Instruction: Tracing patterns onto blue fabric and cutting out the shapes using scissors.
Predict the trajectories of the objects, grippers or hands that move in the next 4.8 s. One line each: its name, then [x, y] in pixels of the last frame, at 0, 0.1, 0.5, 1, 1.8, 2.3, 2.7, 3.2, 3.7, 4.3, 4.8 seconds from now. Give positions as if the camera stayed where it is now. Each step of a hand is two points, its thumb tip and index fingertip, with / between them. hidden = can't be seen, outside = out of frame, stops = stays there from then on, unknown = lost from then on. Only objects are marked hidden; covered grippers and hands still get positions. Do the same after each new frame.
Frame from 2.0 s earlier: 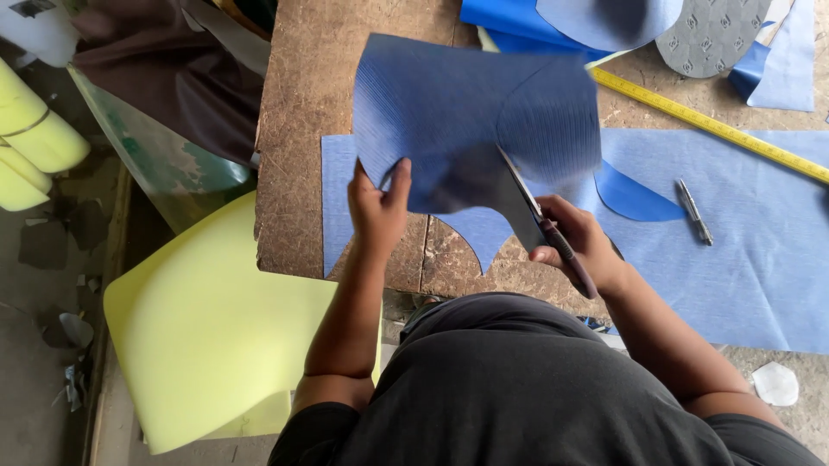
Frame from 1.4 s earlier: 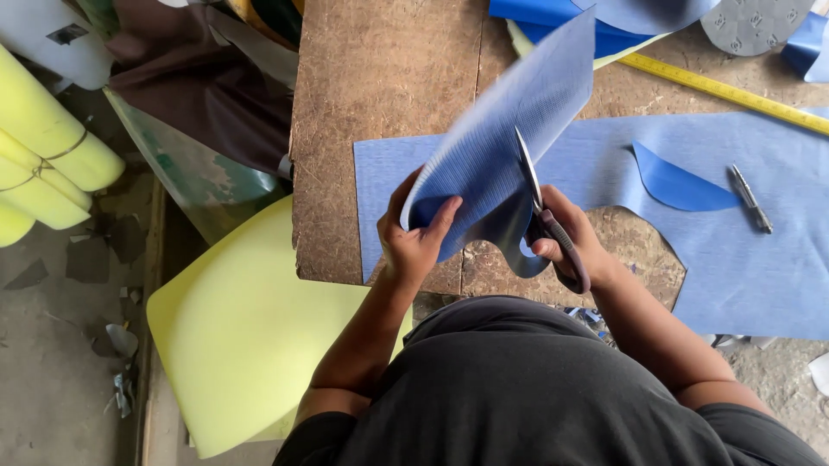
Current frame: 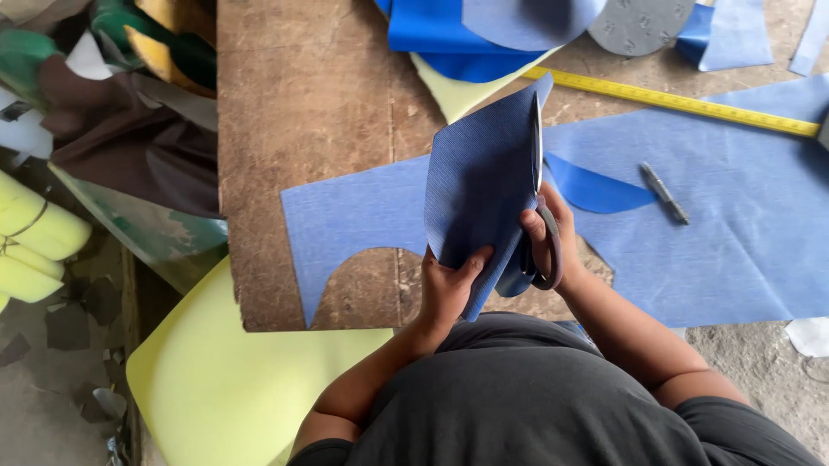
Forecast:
scissors with dark handles: [540, 205] [586, 178] [766, 92] [706, 193] [604, 240] [678, 214] [803, 189] outside outside outside hidden
cut blue fabric panel: [482, 181] [506, 172] [504, 41] [480, 12] [480, 12] [480, 12] [480, 12] [480, 12] hidden hidden hidden
large blue fabric sheet: [686, 220] [686, 220] [686, 220] [681, 231] [529, 201] [505, 219] [512, 223] [546, 187] [522, 199] [520, 206] [520, 206]
silver pen: [665, 193] [665, 193] [665, 193] [665, 193] [665, 193] [665, 193] [665, 193] [665, 193] [665, 193] [667, 165] [550, 195]
dark grey foam template: [824, 132] [824, 132] [824, 132] [824, 132] [824, 132] [824, 132] [824, 132] outside [700, 171] [510, 209] [495, 209]
left hand: [490, 249]/[467, 230] [521, 235]/[498, 219] [527, 41]/[496, 42] [539, 162]/[526, 133] [331, 111]/[330, 107] [417, 174]/[386, 148] [435, 150]/[397, 144] [600, 236]/[589, 200] [629, 232]/[621, 189] [493, 277]/[494, 275] [403, 269]/[404, 259]
right hand: [520, 208]/[515, 199] [556, 193]/[547, 182] [709, 112]/[704, 117] [672, 216]/[693, 199] [594, 254]/[600, 240] [659, 225]/[683, 210] [788, 209]/[801, 184] outside unknown

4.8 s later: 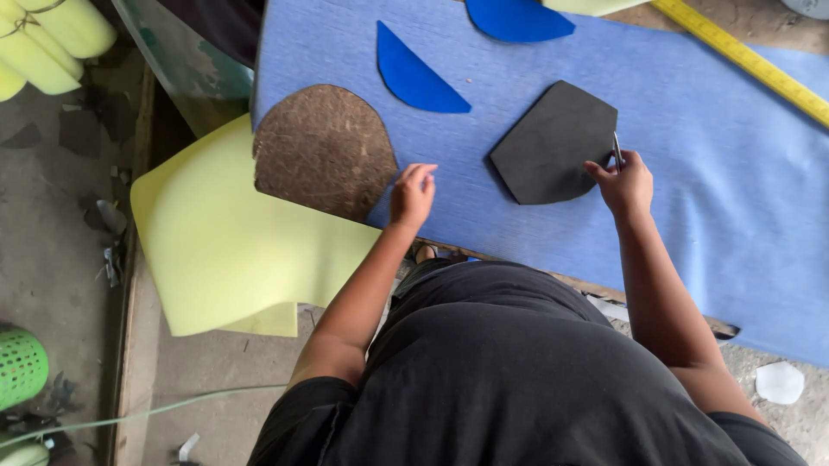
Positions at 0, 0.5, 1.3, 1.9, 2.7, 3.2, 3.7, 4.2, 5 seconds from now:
silver pen: [618, 153] [453, 152] [475, 169] [467, 167] [461, 167] [349, 142] [346, 157] [372, 105] [458, 108]
dark grey foam template: [556, 145] [427, 166] [450, 173] [447, 170] stops
left hand: [430, 177]/[436, 167] [402, 208]/[404, 205] [405, 205]/[405, 182] [406, 214]/[397, 178] [474, 211]/[478, 175] [474, 205]/[483, 178] [464, 200]/[464, 187] [470, 194]/[480, 171] [468, 199]/[480, 173]
right hand: [587, 166]/[612, 157] [471, 176]/[482, 150] [487, 189]/[499, 171] [480, 188]/[494, 170] [481, 187]/[496, 167] [421, 153]/[397, 137] [376, 164]/[381, 166] [409, 118]/[416, 123] [487, 113]/[487, 117]

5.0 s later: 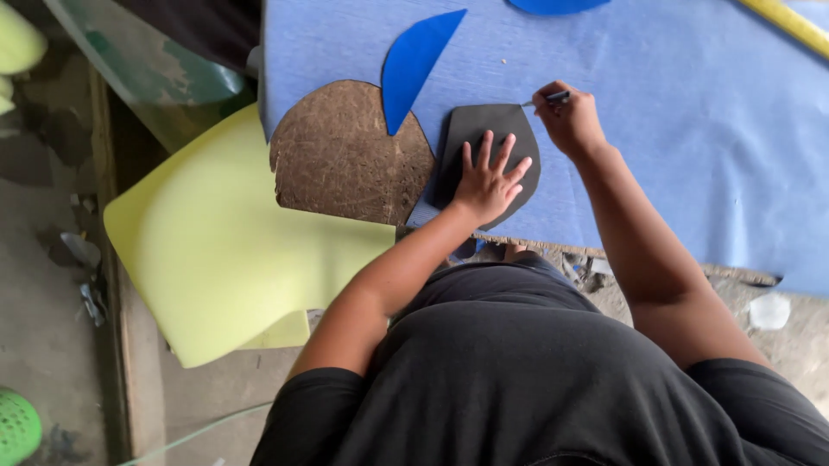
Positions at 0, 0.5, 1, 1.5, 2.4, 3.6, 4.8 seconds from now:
silver pen: [547, 100] [519, 245] [459, 228] [589, 178] [678, 164] [675, 165] [562, 75]
dark grey foam template: [487, 162] [487, 162] [487, 162] [487, 162] [604, 171] [596, 173] [584, 164]
left hand: [518, 187]/[528, 158] [509, 188]/[528, 160] [465, 193]/[509, 151] [470, 176]/[469, 148] [580, 220]/[583, 197] [614, 195]/[610, 180] [611, 183]/[617, 161]
right hand: [539, 95]/[538, 100] [508, 234]/[508, 234] [448, 227]/[447, 224] [569, 186]/[574, 182] [629, 215]/[656, 175] [622, 215]/[654, 167] [552, 86]/[567, 89]

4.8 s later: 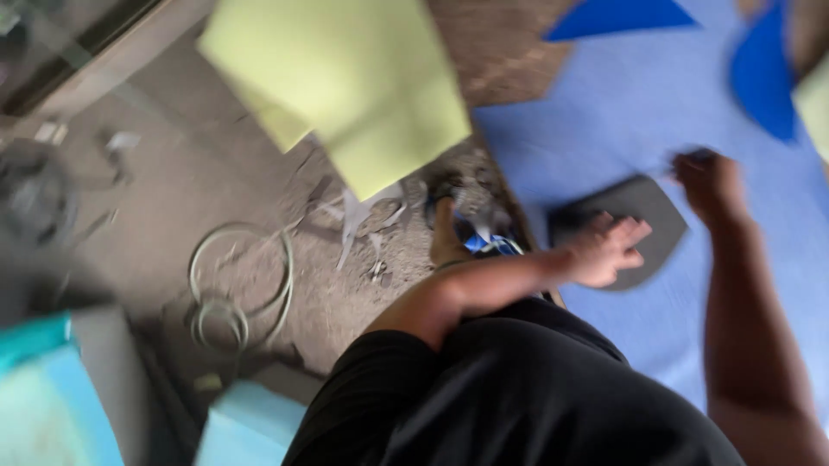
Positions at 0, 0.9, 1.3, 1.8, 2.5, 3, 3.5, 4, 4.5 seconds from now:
silver pen: [686, 163] [690, 177] [685, 194] [696, 246] [553, 262] [560, 289] [570, 297] [675, 294] [727, 296]
dark grey foam template: [619, 233] [619, 233] [619, 233] [619, 233] [619, 233] [619, 233] [619, 233] [628, 236] outside
left hand: [614, 268]/[638, 259] [626, 246]/[638, 244] [599, 262]/[644, 237] [610, 259]/[653, 234] [579, 237]/[656, 237] [581, 236]/[656, 237] [578, 233]/[654, 235] [600, 232]/[625, 200] [648, 270]/[677, 255]
right hand: [671, 162]/[676, 177] [698, 172]/[693, 172] [699, 192]/[693, 192] [717, 243]/[713, 243] [568, 251]/[568, 247] [575, 273]/[574, 276] [589, 292]/[588, 293] [680, 289]/[683, 290] outside

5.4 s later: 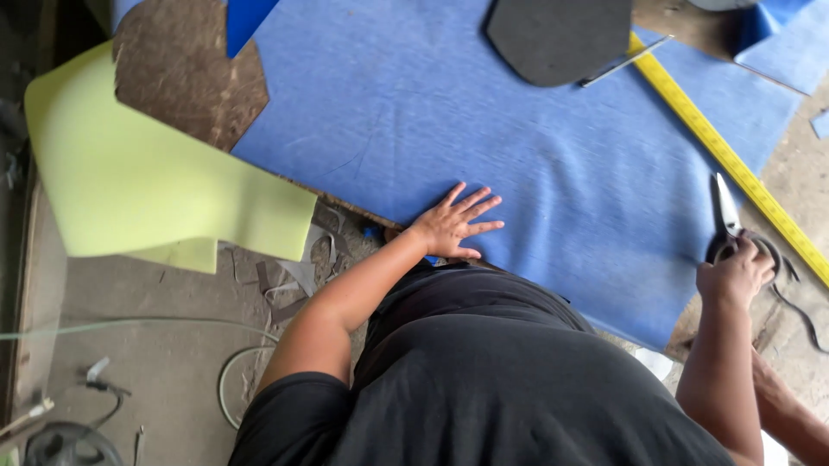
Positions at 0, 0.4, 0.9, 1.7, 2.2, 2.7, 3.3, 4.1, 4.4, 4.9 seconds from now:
scissors with dark handles: [733, 236] [735, 242] [734, 236] [608, 154] [627, 128] [645, 100] [569, 13] [467, 164] [464, 238] [423, 214]
large blue fabric sheet: [499, 142] [499, 142] [474, 137] [439, 117] [491, 105] [502, 107] [466, 94] stops
left hand: [481, 257]/[505, 221] [484, 242]/[506, 223] [490, 233]/[506, 215] [409, 206]/[391, 175] [491, 181]/[480, 154] [384, 104]/[369, 67] [369, 53]/[353, 11] [426, 195]/[422, 143] [427, 200]/[423, 145] [428, 184]/[429, 184]
right hand: [707, 270]/[747, 245] [709, 250]/[755, 234] [718, 232]/[746, 224] [675, 94]/[680, 98] outside/[784, 10] [703, 120]/[692, 106] [619, 74]/[627, 52] [494, 184]/[498, 171] [467, 247]/[463, 250] [429, 215]/[433, 224]

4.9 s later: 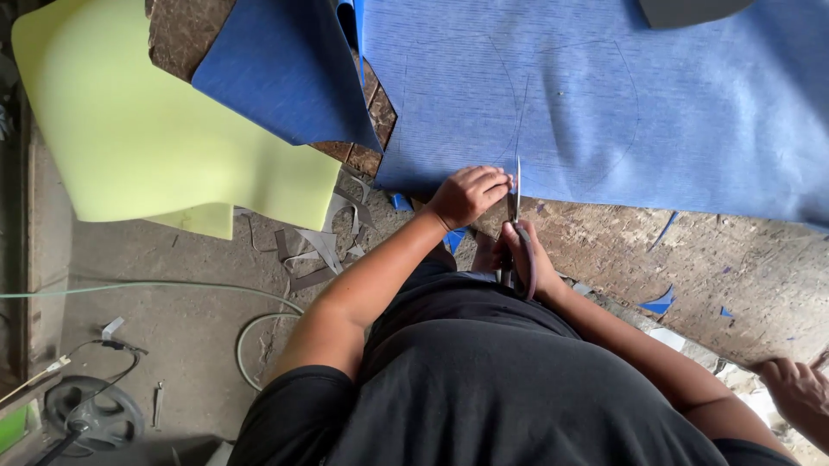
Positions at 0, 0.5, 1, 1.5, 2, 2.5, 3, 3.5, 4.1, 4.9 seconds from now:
scissors with dark handles: [514, 230] [516, 222] [515, 219] [523, 196] [528, 153] [536, 184] [530, 183] [526, 169] [523, 145] [522, 103]
large blue fabric sheet: [570, 104] [570, 104] [562, 86] [566, 85] [569, 87] stops
left hand: [506, 189]/[506, 188] [504, 189]/[505, 187] [504, 188]/[509, 185] [507, 195]/[504, 194] [501, 201]/[502, 199] [484, 188]/[502, 159] [483, 195]/[505, 169] [481, 194]/[505, 173] [480, 195]/[506, 174] [489, 207]/[506, 176]
right hand: [507, 224]/[505, 230] [509, 218]/[502, 224] [510, 212]/[499, 224] [523, 185]/[513, 203] [522, 135]/[520, 162] [522, 174]/[523, 190] [513, 172]/[515, 187] [513, 160]/[513, 174] [508, 133]/[515, 148] [503, 109]/[516, 115]

